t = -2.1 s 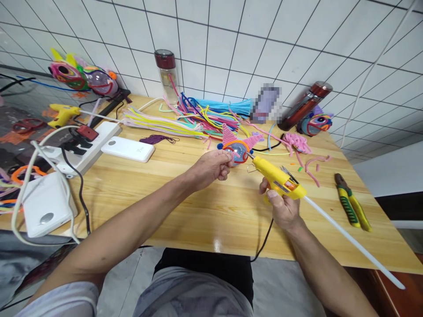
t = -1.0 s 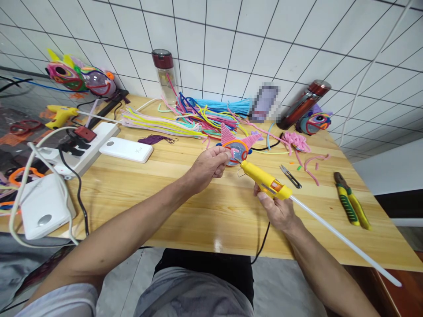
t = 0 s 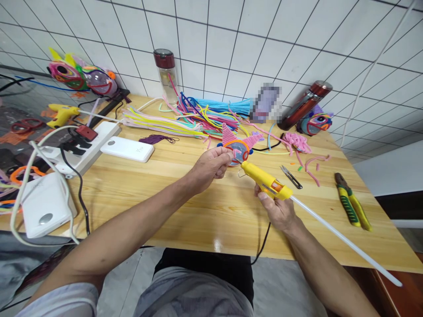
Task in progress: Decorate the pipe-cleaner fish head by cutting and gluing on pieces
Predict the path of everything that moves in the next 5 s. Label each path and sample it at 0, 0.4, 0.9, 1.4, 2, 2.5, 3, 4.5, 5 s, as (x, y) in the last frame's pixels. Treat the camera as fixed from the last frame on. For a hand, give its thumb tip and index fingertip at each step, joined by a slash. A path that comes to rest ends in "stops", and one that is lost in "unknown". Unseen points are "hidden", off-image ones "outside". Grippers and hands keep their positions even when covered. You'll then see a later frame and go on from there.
yellow hot glue gun: (266, 181) (266, 181) (268, 181) (267, 181) (280, 187) (264, 179) (256, 186) stops
short pink pipe-cleaner piece: (235, 159) (235, 159) (235, 159) (236, 159) (234, 155) (236, 157) (249, 171) (248, 180) (246, 194)
left hand: (238, 154)/(230, 158) (237, 154)/(230, 158) (237, 155)/(230, 158) (236, 154)/(230, 158) (237, 154)/(227, 158) (239, 156)/(227, 160) (249, 177)/(235, 176) (247, 186)/(239, 185) (243, 199)/(238, 198)
right hand: (257, 191)/(254, 192) (258, 191)/(255, 192) (259, 191)/(255, 193) (259, 191)/(255, 194) (266, 193)/(261, 188) (266, 188)/(269, 173) (262, 175)/(257, 174) (255, 175)/(253, 178) (247, 191)/(250, 195)

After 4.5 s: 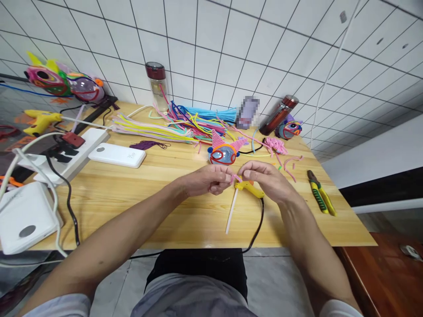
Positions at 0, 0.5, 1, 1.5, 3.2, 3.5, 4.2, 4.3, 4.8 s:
short pink pipe-cleaner piece: (236, 178) (235, 189) (235, 189) (235, 189) (242, 166) (237, 165) (230, 165) stops
left hand: (236, 182)/(229, 182) (233, 194)/(229, 194) (232, 193)/(229, 193) (233, 192)/(229, 192) (225, 166)/(218, 147) stops
right hand: (242, 173)/(241, 176) (236, 187)/(239, 191) (236, 191)/(236, 193) (236, 190)/(235, 192) (244, 166)/(242, 169) (238, 165)/(240, 170) (234, 165)/(233, 168) stops

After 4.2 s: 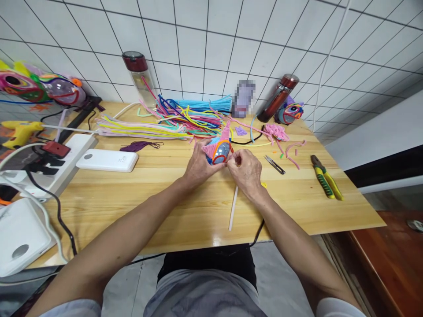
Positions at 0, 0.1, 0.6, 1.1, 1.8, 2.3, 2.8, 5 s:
left hand: (225, 163)/(215, 142) (225, 163)/(215, 143) (224, 163)/(214, 141) (224, 162)/(215, 141) (221, 160)/(212, 142) (221, 161)/(213, 142) (216, 153)/(204, 140) (222, 154)/(212, 140)
right hand: (232, 158)/(232, 162) (233, 158)/(232, 161) (232, 159)/(231, 161) (242, 150)/(240, 158) (226, 153)/(235, 147) (228, 154)/(236, 147) (248, 178)/(248, 171) (224, 154)/(233, 146)

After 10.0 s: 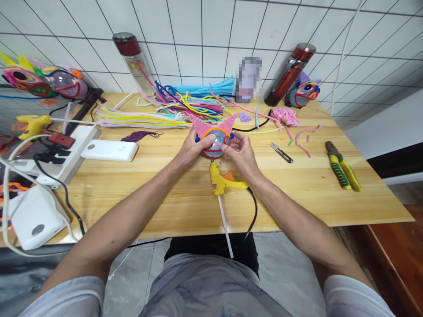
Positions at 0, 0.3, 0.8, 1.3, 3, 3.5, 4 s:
left hand: (216, 139)/(210, 127) (219, 147)/(210, 129) (221, 149)/(210, 130) (222, 148)/(211, 129) (218, 154)/(210, 128) (216, 151)/(210, 126) (193, 126)/(203, 120)

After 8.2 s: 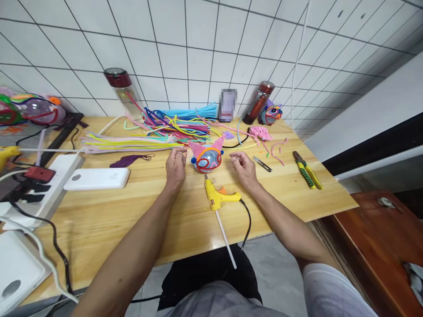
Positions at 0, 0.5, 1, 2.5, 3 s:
left hand: (180, 153)/(184, 152) (182, 151)/(187, 153) (186, 149)/(181, 143) (214, 167)/(191, 141) unknown
right hand: (231, 157)/(229, 157) (232, 156)/(229, 155) (232, 154)/(234, 149) (213, 164)/(221, 147) (213, 165)/(223, 146)

